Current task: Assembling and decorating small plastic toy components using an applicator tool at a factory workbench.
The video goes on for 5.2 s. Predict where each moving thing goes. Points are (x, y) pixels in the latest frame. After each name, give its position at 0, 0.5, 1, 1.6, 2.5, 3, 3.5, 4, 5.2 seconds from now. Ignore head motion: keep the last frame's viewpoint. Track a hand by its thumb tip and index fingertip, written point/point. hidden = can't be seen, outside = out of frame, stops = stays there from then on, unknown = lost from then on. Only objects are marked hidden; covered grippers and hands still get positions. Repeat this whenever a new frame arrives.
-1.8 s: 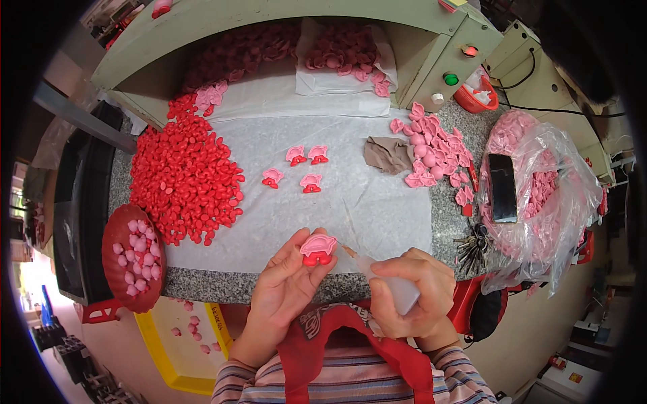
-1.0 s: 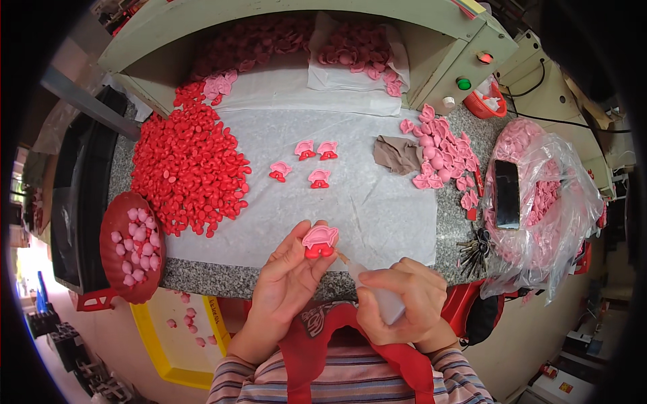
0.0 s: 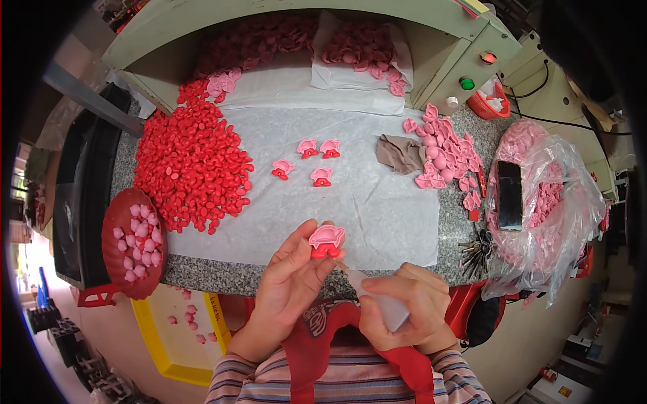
pink toy half with red feet: (327, 240) (329, 243) (329, 244) (328, 237) (347, 249) (335, 240) (337, 239) (346, 232) (360, 260)
translucent glue bottle with needle tip: (382, 301) (385, 303) (379, 299) (416, 237) (399, 297) (444, 213) (414, 213) hidden (396, 296)
pink rounded toy shell half: (423, 181) (423, 181) (423, 181) (423, 181) (423, 181) (423, 181) (395, 218) (395, 209) (367, 261)
left hand: (301, 243)/(311, 220) (304, 242)/(315, 223) (303, 244)/(316, 224) (303, 234)/(318, 218) (325, 246)/(336, 230) (315, 243)/(320, 221) (316, 236)/(326, 221) (320, 224)/(338, 219) (349, 275)/(355, 250)
right hand: (364, 295)/(373, 281) (365, 296)/(376, 279) (360, 292)/(368, 276) (411, 248)/(410, 225) (385, 295)/(393, 277) (425, 211)/(434, 199) (401, 211)/(403, 207) (393, 216)/(405, 210) (364, 274)/(376, 258)

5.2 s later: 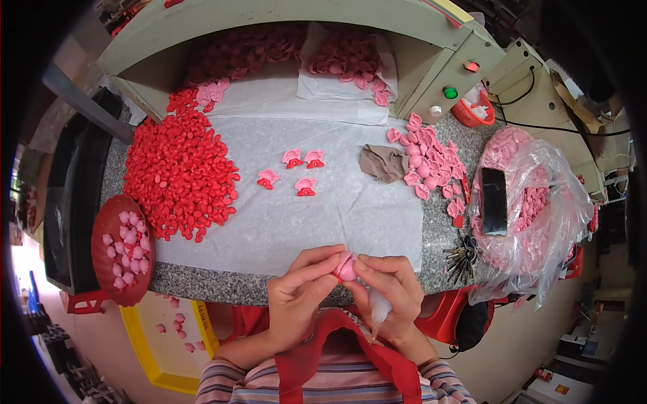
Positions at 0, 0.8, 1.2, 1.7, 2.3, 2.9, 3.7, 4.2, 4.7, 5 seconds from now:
pink toy half with red feet: (343, 268) (340, 274) (338, 279) (336, 279) (332, 274) (327, 267) (332, 262) (338, 259) (340, 266) (341, 272)
translucent glue bottle with needle tip: (379, 302) (373, 318) (371, 321) (366, 324) (366, 317) (381, 275) (381, 260) (384, 261) (382, 254) (381, 257)
pink rounded toy shell half: (348, 268) (345, 278) (343, 283) (340, 282) (334, 276) (329, 270) (335, 263) (334, 256) (335, 263) (337, 267)
left hand: (332, 282)/(337, 257) (343, 294)/(341, 280) (341, 296)/(338, 286) (339, 294)/(335, 288) (331, 285)/(326, 281) (311, 278)/(307, 266) (336, 279)/(336, 248) (315, 251)/(340, 244) (319, 258)/(346, 251) (323, 261)/(351, 253)
right hand: (347, 281)/(358, 265) (344, 287)/(355, 277) (344, 291)/(353, 283) (342, 295)/(351, 290) (336, 290)/(346, 279) (337, 281)/(350, 265) (346, 270)/(355, 260) (354, 270)/(343, 236) (349, 270)/(340, 246) (349, 279)/(340, 254)

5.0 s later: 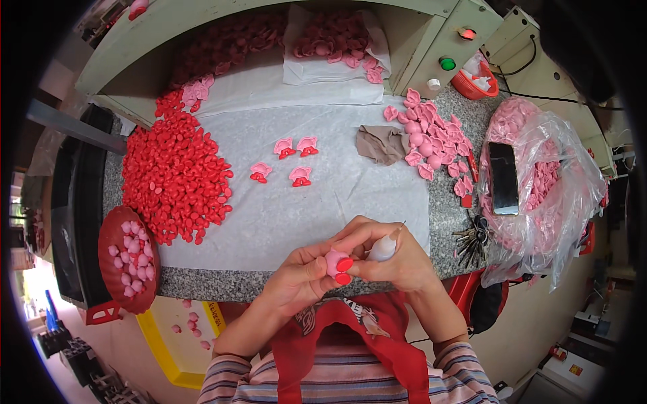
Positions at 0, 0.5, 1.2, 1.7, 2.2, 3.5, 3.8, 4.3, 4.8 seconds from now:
pink toy half with red feet: (340, 267) (342, 250) (319, 273) (333, 256) (329, 257) (341, 250) (329, 236) (339, 269) (336, 272)
translucent glue bottle with needle tip: (381, 248) (382, 256) (376, 284) (385, 264) (383, 270) (376, 267) (376, 255) (363, 282) (359, 284)
pink rounded toy shell half: (334, 264) (337, 245) (326, 269) (335, 251) (330, 249) (340, 244) (328, 229) (337, 264) (336, 268)
left hand: (319, 258)/(351, 245) (335, 258)/(332, 226) (323, 283)/(322, 251) (337, 264)/(336, 241) (339, 265)/(324, 231) (333, 248)/(336, 223) (336, 251)/(331, 207) (349, 281)/(344, 251) (347, 285)/(339, 257)
right hand: (348, 273)/(337, 248) (345, 262)/(341, 238) (337, 279)/(329, 260) (345, 265)/(342, 251) (350, 271)/(345, 230) (346, 259)/(342, 223) (335, 273)/(351, 200) (320, 310)/(319, 229) (315, 301)/(315, 243)

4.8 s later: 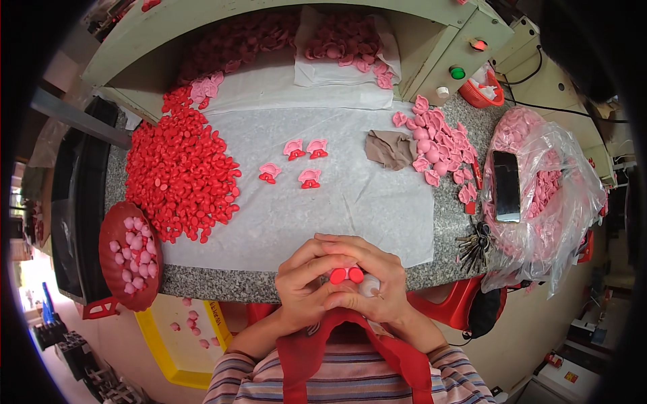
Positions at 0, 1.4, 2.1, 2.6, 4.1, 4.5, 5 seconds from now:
pink toy half with red feet: (347, 274) (347, 271) (344, 276) (345, 281) (349, 264) (344, 263) (341, 256)
translucent glue bottle with needle tip: (369, 286) (368, 283) (367, 286) (367, 290) (396, 269) (385, 282) (382, 278)
pink rounded toy shell half: (347, 271) (347, 268) (342, 271) (345, 277) (344, 262) (339, 256) (337, 250)
left hand: (356, 287)/(349, 260) (355, 278)/(350, 254) (351, 286)/(348, 257) (354, 290)/(348, 266) (341, 277)/(345, 251) (328, 269)/(335, 260) (326, 260)/(333, 243)
right hand: (325, 302)/(327, 245) (326, 299)/(330, 242) (325, 310)/(330, 227) (326, 310)/(325, 251) (356, 271)/(355, 249) (341, 278)/(347, 253) (342, 269)/(350, 248)

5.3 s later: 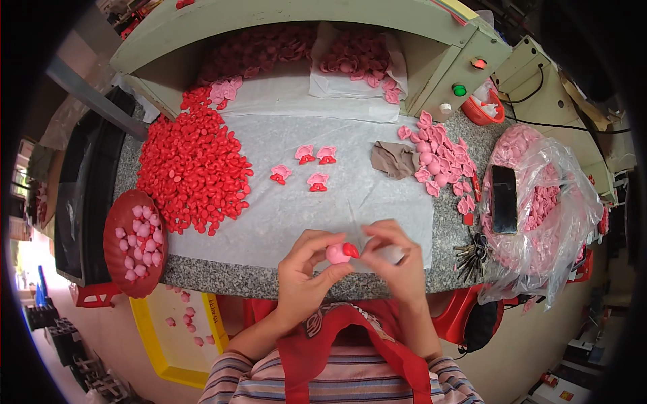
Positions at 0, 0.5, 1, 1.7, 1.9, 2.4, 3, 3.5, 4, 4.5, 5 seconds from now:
pink toy half with red feet: (342, 252) (349, 254) (344, 252) (346, 241) (350, 242) (357, 239) (389, 274) (342, 290) (326, 311) (319, 322) (316, 291)
translucent glue bottle with needle tip: (390, 256) (422, 218) (415, 215) stops
pink rounded toy shell half: (337, 254) (344, 252) (339, 249) (340, 238) (345, 239) (352, 236) (390, 270) (346, 294) (331, 311) (325, 322) (322, 290)
left hand: (348, 268)/(343, 236) (349, 266)/(346, 236) (341, 255)/(345, 232) (342, 243)/(342, 222) (347, 244)/(348, 223) (355, 240)/(355, 223) (387, 282)/(389, 252) (341, 299)/(348, 276) (311, 314)/(324, 285) (324, 332)/(318, 306) (328, 306)/(313, 287)
right hand: (370, 248)/(370, 233) (424, 212)/(447, 199) (489, 196)/(513, 186) (491, 201)/(517, 189) (490, 201)/(518, 189) (491, 201)/(519, 192) (363, 302)/(407, 223) (325, 313)/(338, 263) (342, 321)/(345, 315) (331, 330)/(326, 323) (328, 295)/(324, 280)

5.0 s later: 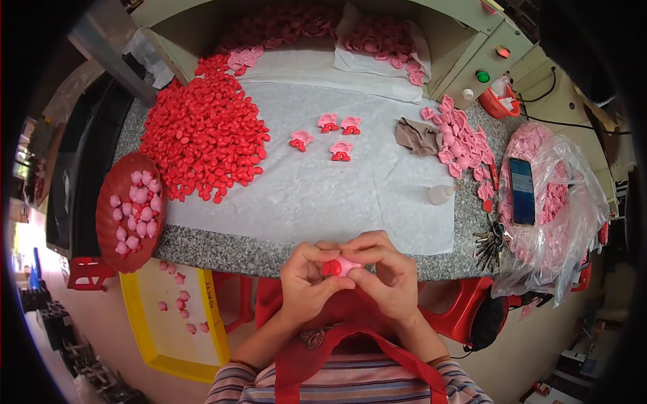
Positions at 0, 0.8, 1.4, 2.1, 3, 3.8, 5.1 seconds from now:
pink toy half with red feet: (339, 268) (345, 248) (350, 246) (345, 241) (345, 241) (351, 236) (364, 229)
pink rounded toy shell half: (346, 267) (349, 244) (352, 242) (348, 239) (348, 238) (348, 231) (366, 228)
left hand: (350, 286)/(335, 262) (353, 255)/(344, 234) (350, 246)/(352, 233) (355, 249)/(345, 229) (354, 247)/(344, 229) (348, 247)/(340, 218) (372, 243)/(362, 210)
right hand: (351, 273)/(350, 253) (356, 250)/(338, 223) (355, 248)/(336, 225) (356, 240)/(338, 214) (353, 247)/(339, 216) (357, 249)/(354, 222) (380, 227)/(369, 214)

